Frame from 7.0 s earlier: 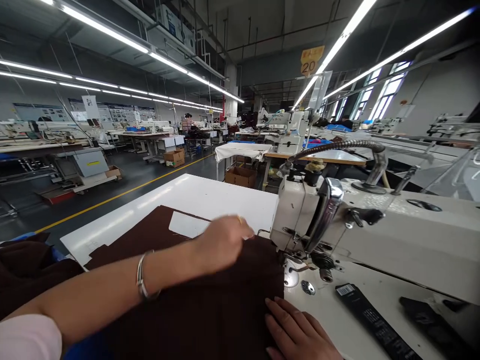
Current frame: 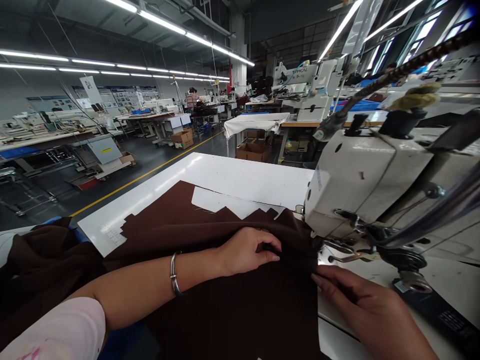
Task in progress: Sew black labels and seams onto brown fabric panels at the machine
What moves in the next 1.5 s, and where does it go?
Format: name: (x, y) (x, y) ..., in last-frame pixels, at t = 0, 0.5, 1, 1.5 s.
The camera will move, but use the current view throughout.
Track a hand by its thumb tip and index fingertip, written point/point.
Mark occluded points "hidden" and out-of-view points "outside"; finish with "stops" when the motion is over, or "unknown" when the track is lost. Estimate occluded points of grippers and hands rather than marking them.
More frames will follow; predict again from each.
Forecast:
brown fabric panel: (225, 280) (224, 284) (225, 283) (217, 258)
black printed label: (297, 264) (296, 266) (299, 266) (311, 276)
left hand: (279, 257)/(281, 250) (279, 258)/(282, 254) (277, 246)/(279, 243) (300, 296)/(302, 283)
right hand: (316, 277)/(311, 269) (314, 277)/(309, 267) (323, 277)/(329, 298) (310, 279)/(332, 293)

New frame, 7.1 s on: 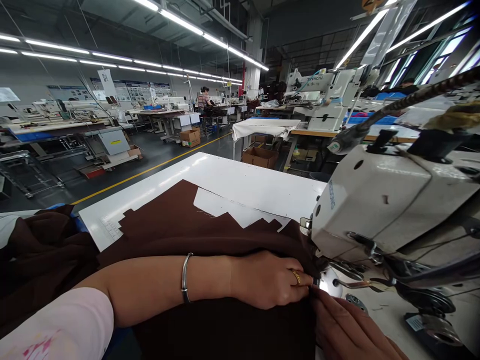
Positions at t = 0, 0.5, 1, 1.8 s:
brown fabric panel: (217, 255) (217, 255) (215, 279) (208, 265)
left hand: (291, 294)/(303, 291) (295, 290)/(300, 292) (271, 239)/(270, 226) (285, 315)/(282, 310)

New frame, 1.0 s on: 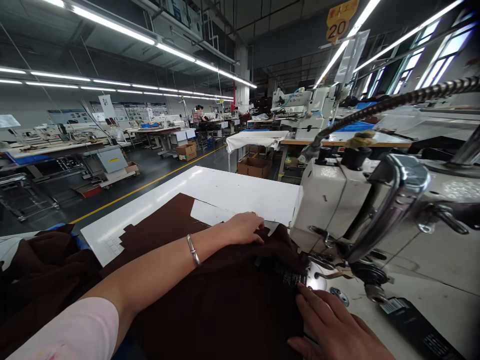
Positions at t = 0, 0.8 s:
brown fabric panel: (214, 285) (206, 269)
left hand: (263, 243)/(262, 231) (275, 309)/(272, 305)

